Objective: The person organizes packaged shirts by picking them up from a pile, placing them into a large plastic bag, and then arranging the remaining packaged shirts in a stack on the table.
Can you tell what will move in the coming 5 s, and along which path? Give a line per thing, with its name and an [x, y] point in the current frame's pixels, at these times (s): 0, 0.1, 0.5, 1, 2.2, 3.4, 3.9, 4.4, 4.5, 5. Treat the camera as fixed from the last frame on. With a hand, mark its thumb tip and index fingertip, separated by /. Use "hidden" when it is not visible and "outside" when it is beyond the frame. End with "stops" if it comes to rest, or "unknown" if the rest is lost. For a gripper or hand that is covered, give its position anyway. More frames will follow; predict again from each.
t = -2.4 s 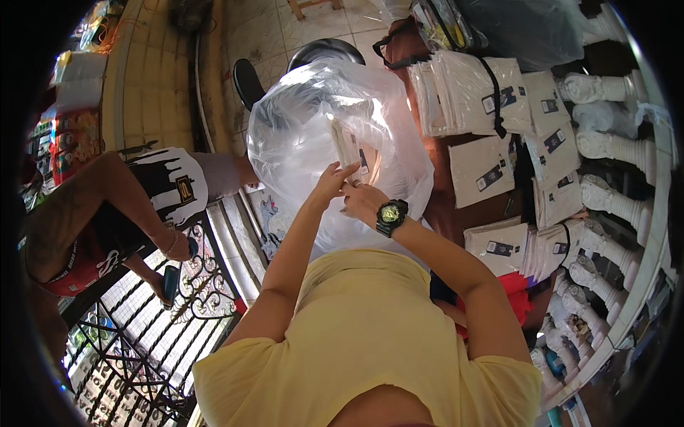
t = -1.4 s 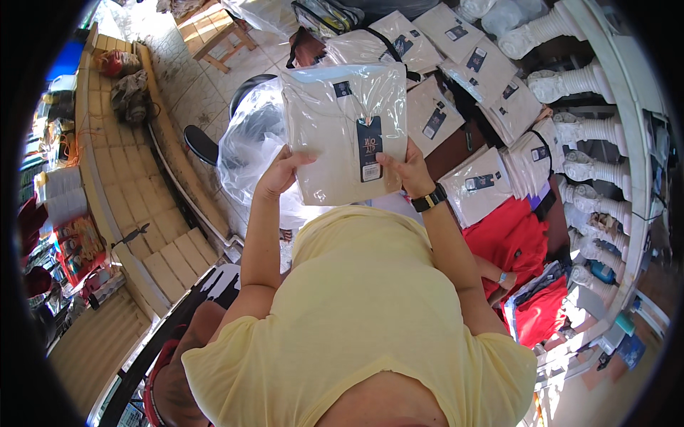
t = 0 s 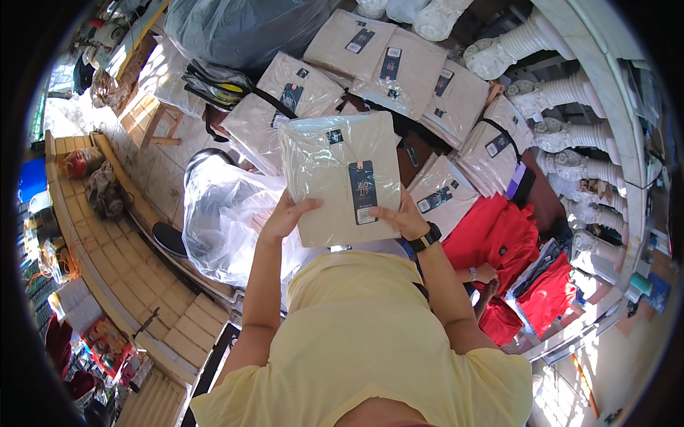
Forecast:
packaged cream shirt: [342, 179] [345, 179] [353, 168] [348, 167] [350, 159] stops
packaged cream shirt: hidden hidden hidden hidden [271, 229] [304, 223] [252, 237] [187, 287] [182, 293] [201, 295]
left hand: [318, 202]/[317, 182] [321, 200]/[321, 180] [329, 192]/[330, 175] [324, 193]/[322, 172] [313, 272]/[315, 250] [329, 289]/[333, 272] [264, 250]/[257, 247] [207, 288]/[209, 280] [193, 299]/[194, 289] [192, 284]/[196, 276]
right hand: [372, 214]/[376, 179] [375, 211]/[379, 176] [384, 202]/[389, 170] [381, 203]/[386, 169] [287, 223]/[288, 220] [314, 211]/[317, 206] [271, 248]/[278, 245] [225, 292]/[220, 267] [219, 287]/[208, 254] [251, 276]/[243, 249]

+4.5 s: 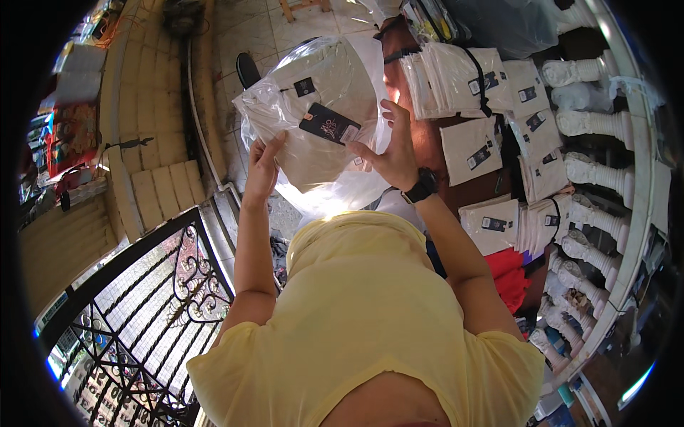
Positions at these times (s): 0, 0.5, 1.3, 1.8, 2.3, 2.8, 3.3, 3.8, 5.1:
packaged cream shirt: [313, 112] [366, 131] [549, 137] [530, 89] stops
packaged cream shirt: hidden hidden [356, 144] [356, 144] [350, 150] [359, 163] [350, 149] [343, 141] [456, 147]
left hand: [282, 135]/[290, 128] [318, 117]/[326, 116] [405, 167]/[402, 152] [378, 193]/[373, 149] [366, 220]/[378, 207] [371, 232]/[383, 220] [339, 152]/[333, 149] [322, 139]/[321, 136] [438, 127]/[437, 107]
right hand: [352, 146]/[377, 108] [398, 163]/[402, 135] [559, 154]/[563, 148] [502, 97]/[515, 96] [357, 161]/[359, 161] [368, 172]/[371, 172] [338, 158]/[347, 162] [329, 202]/[338, 192] [477, 175]/[482, 158]

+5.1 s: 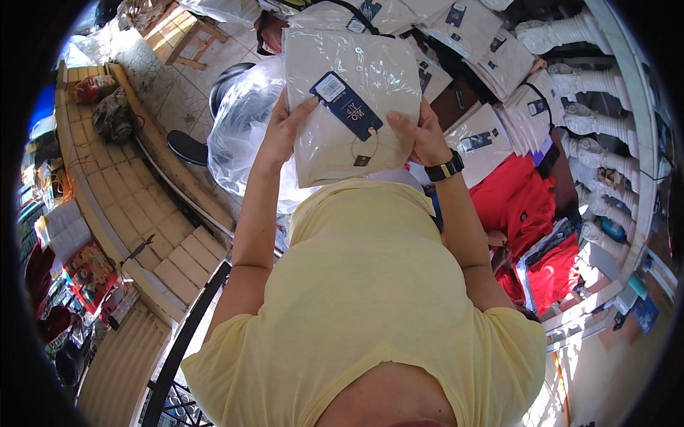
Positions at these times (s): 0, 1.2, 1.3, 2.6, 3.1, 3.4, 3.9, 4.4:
packaged cream shirt: [351, 105] [360, 122] [358, 119] [328, 94] [366, 108] [423, 108] outside outside
right hand: [394, 116]/[396, 93] [356, 52]/[349, 24] [365, 46]/[378, 9] [359, 138]/[364, 102] [390, 135]/[389, 115] [450, 118]/[448, 102] outside [422, 13]/[427, 13]

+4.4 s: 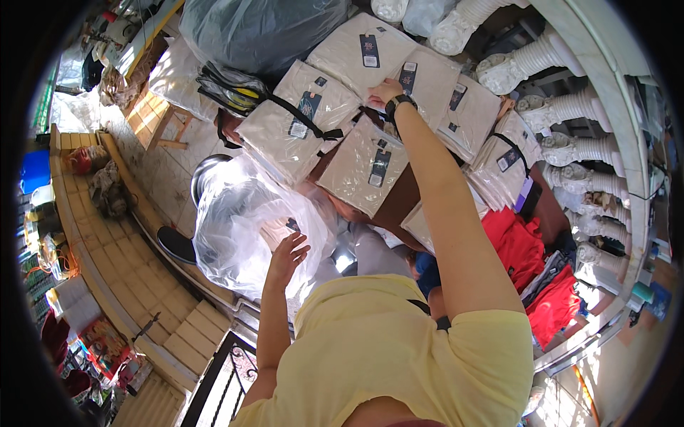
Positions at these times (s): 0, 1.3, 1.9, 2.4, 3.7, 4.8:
packaged cream shirt: [364, 165] [364, 165] [364, 165] [373, 168] [429, 181] [407, 205]
packaged cream shirt: [361, 56] [402, 190] [416, 207] [413, 194] [451, 216] [451, 216]
left hand: [290, 237]/[299, 233] [331, 171]/[365, 182] [379, 206]/[375, 189] [379, 125]/[370, 116] [384, 216]/[383, 209] [363, 205]/[355, 193]
right hand: [369, 84]/[375, 82] [425, 212]/[422, 197] [412, 220]/[418, 210] [402, 213]/[417, 211] [420, 207]/[413, 198] [401, 219]/[409, 210]

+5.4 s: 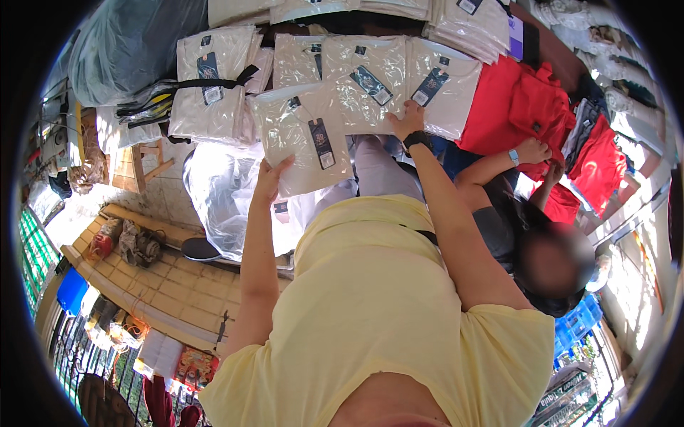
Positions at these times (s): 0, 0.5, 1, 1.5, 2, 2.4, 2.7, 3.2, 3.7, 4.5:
packaged cream shirt: [302, 139] [325, 121] [338, 107] [340, 107] [348, 98] [354, 100] [358, 95] [360, 92] [360, 100] [327, 115]
left hand: [293, 158]/[290, 149] [317, 138]/[316, 130] [334, 124]/[328, 116] [333, 126]/[328, 120] [343, 132]/[339, 122] [348, 135]/[342, 122] [351, 135]/[345, 121] [352, 134]/[345, 120] [352, 134]/[344, 121] [327, 136]/[322, 127]
right hand: [390, 115]/[407, 103] [372, 129]/[383, 109] [363, 153]/[370, 130] [364, 148]/[370, 122] [356, 124]/[360, 89] [358, 121]/[365, 86] [361, 123]/[370, 87] [362, 124]/[371, 89] [365, 159]/[370, 149] [368, 168]/[373, 164]

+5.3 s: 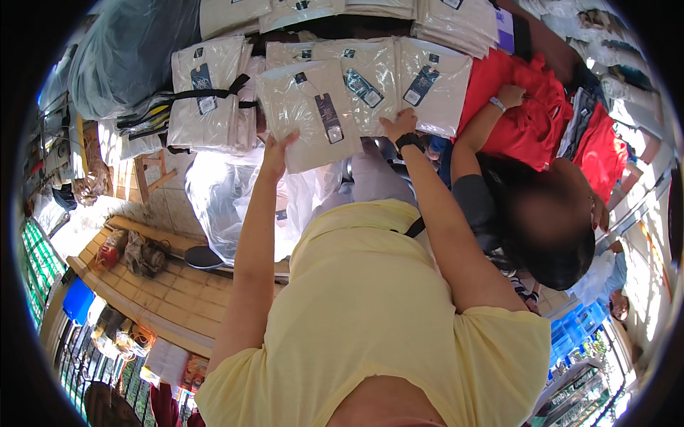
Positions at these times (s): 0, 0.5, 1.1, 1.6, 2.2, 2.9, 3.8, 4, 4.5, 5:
packaged cream shirt: [309, 114] [334, 95] [349, 85] [328, 86] [354, 87] [322, 39] [322, 39] [322, 39] [322, 39] hidden
packaged cream shirt: [233, 15] [233, 15] [233, 15] [233, 15] [233, 15] outside [289, 96] [334, 142] [358, 103] [359, 85]
left hand: [296, 130]/[293, 123] [303, 104]/[298, 101] [320, 97]/[314, 96] [331, 131]/[328, 117] [345, 154]/[328, 141] [252, 4]/[254, 11] [238, 120]/[238, 104] [291, 124]/[305, 114] [334, 111]/[317, 96] [339, 79]/[324, 86]
right hand: [380, 119]/[401, 110] [373, 130]/[377, 118] [394, 126]/[397, 114] [368, 132]/[358, 125] [398, 70]/[396, 54] [372, 104]/[376, 78] [401, 67]/[389, 55] [376, 117]/[362, 101] [381, 119]/[389, 101] [372, 89]/[399, 87]

